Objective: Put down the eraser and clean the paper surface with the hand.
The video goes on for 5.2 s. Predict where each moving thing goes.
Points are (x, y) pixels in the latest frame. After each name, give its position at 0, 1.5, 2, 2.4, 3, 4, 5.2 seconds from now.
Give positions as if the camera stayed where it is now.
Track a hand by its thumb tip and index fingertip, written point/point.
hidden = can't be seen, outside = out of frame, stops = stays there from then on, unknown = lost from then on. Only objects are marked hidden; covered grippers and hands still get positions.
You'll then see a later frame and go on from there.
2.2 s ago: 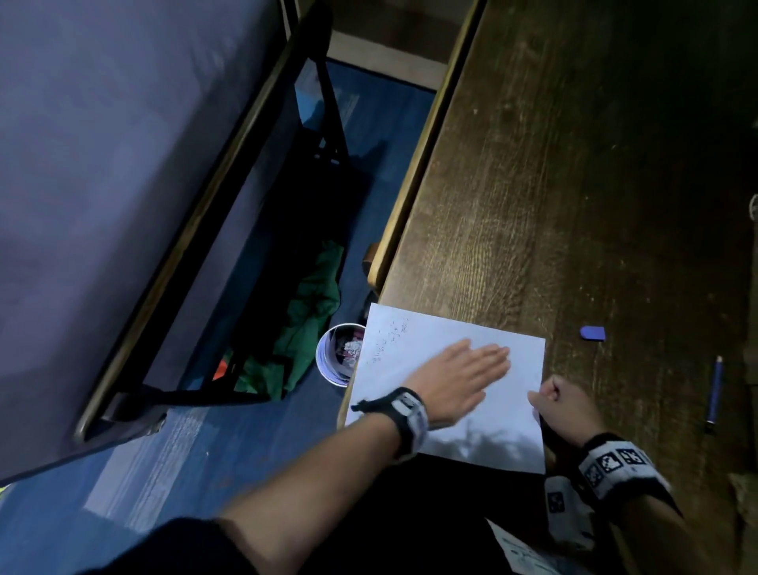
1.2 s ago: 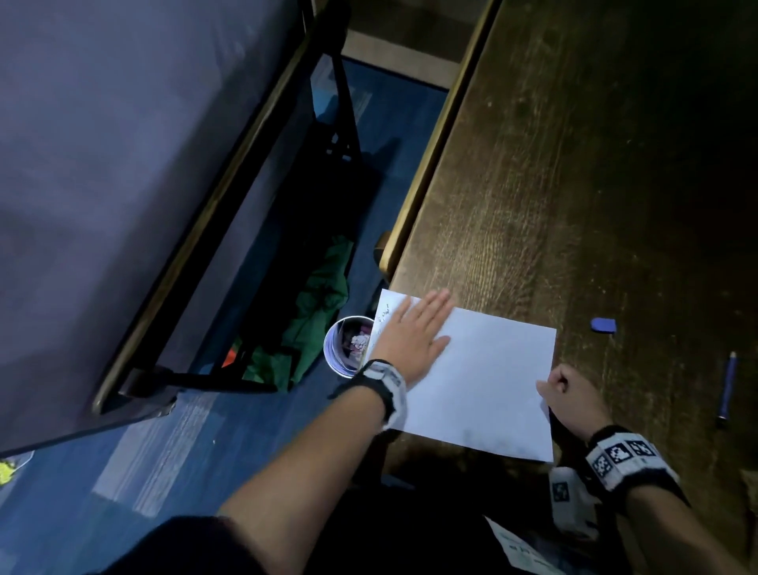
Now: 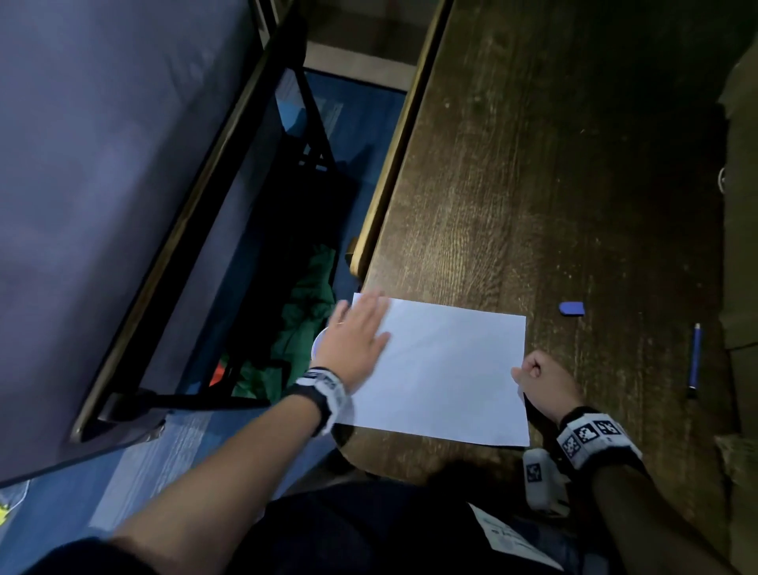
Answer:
left hand: (385, 330)/(382, 296) (409, 329)/(405, 293) (394, 310)/(394, 277) (493, 393)/(505, 358) (476, 353)/(477, 316) (447, 350)/(448, 319) (478, 341)/(476, 302)

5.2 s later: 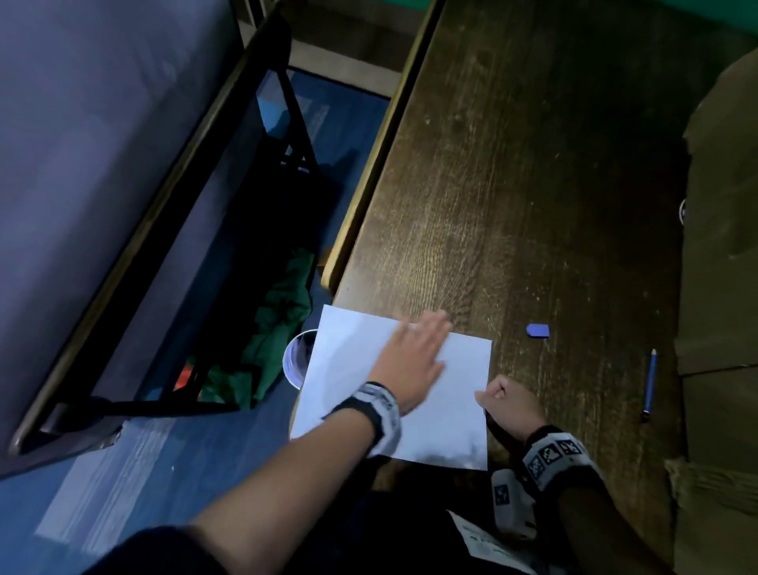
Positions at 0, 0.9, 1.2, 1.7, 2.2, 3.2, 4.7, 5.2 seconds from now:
left hand: (445, 360)/(446, 321) (345, 382)/(353, 347) (375, 435)/(397, 397) (409, 398)/(425, 359) (389, 337)/(391, 299) (380, 381)/(388, 347) (326, 350)/(317, 315) (389, 369)/(391, 338)

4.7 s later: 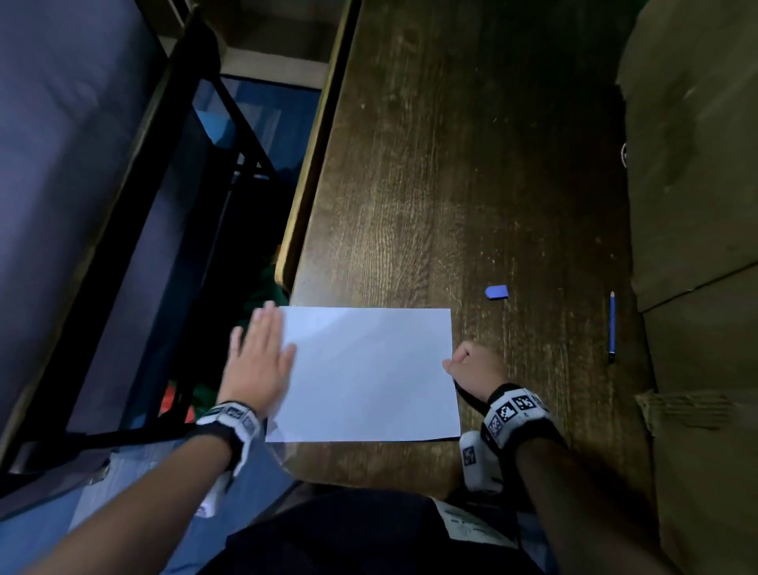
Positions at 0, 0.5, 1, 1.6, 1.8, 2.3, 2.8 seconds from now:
white sheet of paper: (364, 372) (364, 372) (363, 372) (363, 367) (366, 368) (406, 380) (419, 360)
left hand: (289, 345)/(276, 313) (355, 353)/(355, 324) (414, 393)/(425, 356) (414, 356)/(418, 319) (342, 353)/(343, 319) (346, 371)/(341, 322) (369, 347)/(357, 297)
right hand: (450, 362)/(454, 367) (449, 363)/(454, 367) (450, 362)/(456, 367) (450, 362)/(455, 367) (452, 362)/(456, 367) (490, 384)/(495, 389) (472, 388)/(478, 349)

